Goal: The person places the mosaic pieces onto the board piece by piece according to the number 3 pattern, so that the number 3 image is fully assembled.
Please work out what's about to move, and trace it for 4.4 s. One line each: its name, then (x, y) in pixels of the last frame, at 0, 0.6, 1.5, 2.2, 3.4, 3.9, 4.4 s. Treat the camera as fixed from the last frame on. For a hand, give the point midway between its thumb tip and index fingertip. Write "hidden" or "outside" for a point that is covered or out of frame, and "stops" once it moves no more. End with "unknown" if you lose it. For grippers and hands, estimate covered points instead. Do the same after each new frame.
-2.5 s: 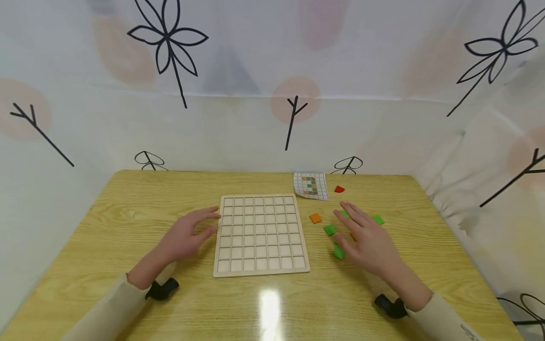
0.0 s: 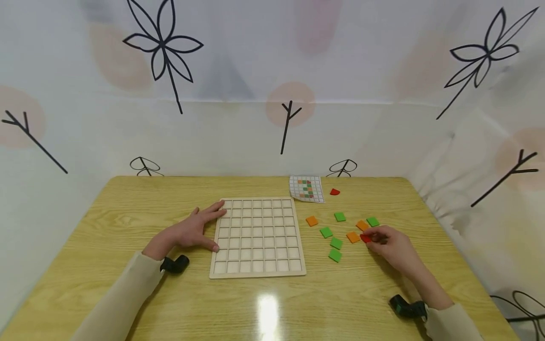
red quarter-circle tile: (366, 238) (368, 235) (339, 224) (304, 217) (276, 208) (271, 204) (271, 206)
right hand: (373, 241) (373, 237) (342, 226) (308, 220) (283, 211) (278, 205) (279, 206)

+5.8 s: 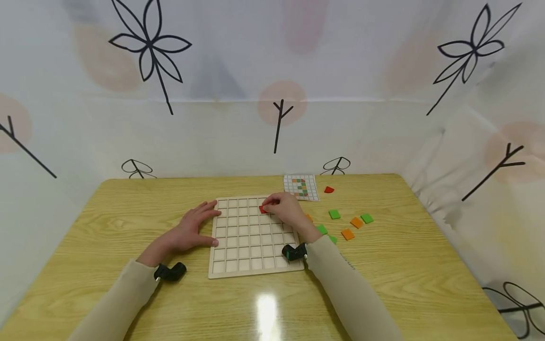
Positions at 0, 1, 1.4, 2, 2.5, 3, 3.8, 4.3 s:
right hand: (271, 207) (270, 210) (272, 205) (292, 198) (317, 212) (329, 230) (328, 234) (328, 234)

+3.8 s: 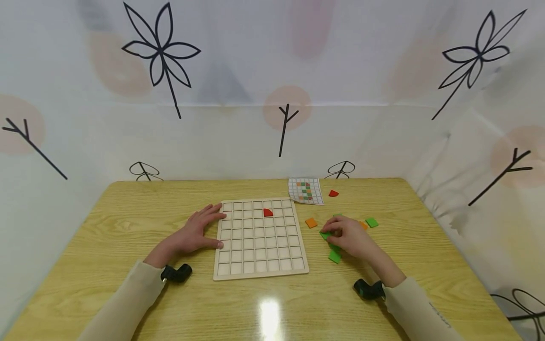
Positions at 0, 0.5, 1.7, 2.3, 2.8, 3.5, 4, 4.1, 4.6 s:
green square tile: (325, 235) (326, 234) (324, 231) (303, 223) (275, 215) (261, 213) stops
right hand: (332, 238) (332, 238) (330, 232) (308, 225) (280, 217) (266, 214) stops

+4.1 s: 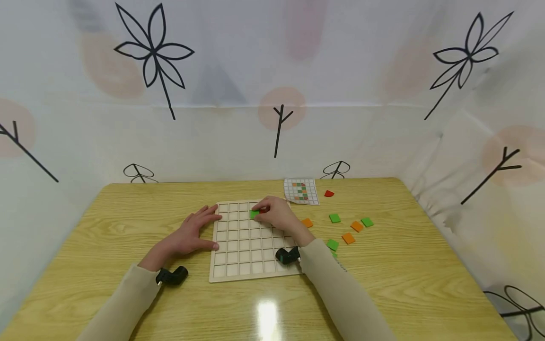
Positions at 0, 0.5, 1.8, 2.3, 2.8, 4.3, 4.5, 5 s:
orange square tile: (307, 223) (307, 223) hidden hidden (306, 223) (296, 216) (288, 214) (267, 214)
right hand: (260, 216) (259, 216) (286, 213) (305, 217) (312, 223) (300, 217) (293, 215) (273, 216)

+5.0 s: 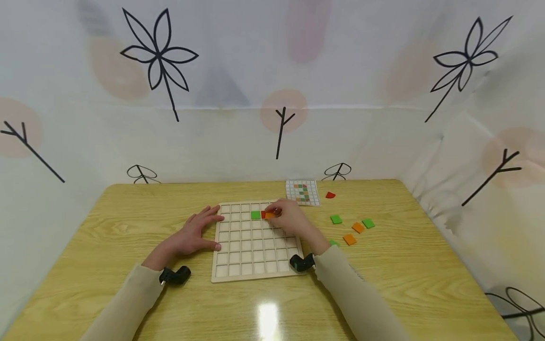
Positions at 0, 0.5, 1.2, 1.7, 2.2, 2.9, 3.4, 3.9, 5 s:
orange square tile: (269, 215) (261, 215) (249, 216) stops
right hand: (274, 217) (265, 217) (253, 217) (251, 218) (251, 218) (253, 215) (263, 211) (281, 214) (339, 233)

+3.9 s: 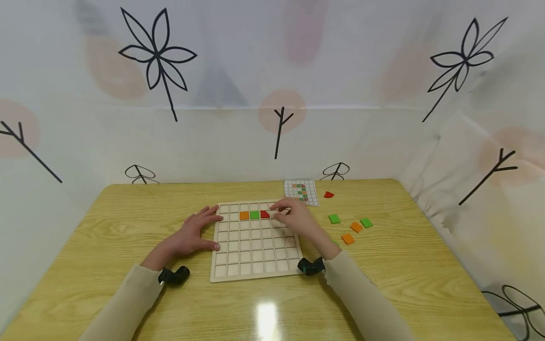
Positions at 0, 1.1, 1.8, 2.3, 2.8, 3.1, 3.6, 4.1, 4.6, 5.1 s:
green square tile: (332, 245) (332, 245) (332, 245) (332, 245) (334, 244) (332, 243) (322, 237) (303, 228) (280, 222) (269, 222)
right hand: (280, 213) (337, 232) (341, 242) (340, 245) (340, 247) (339, 247) (328, 241) (308, 231) (285, 224) (274, 226)

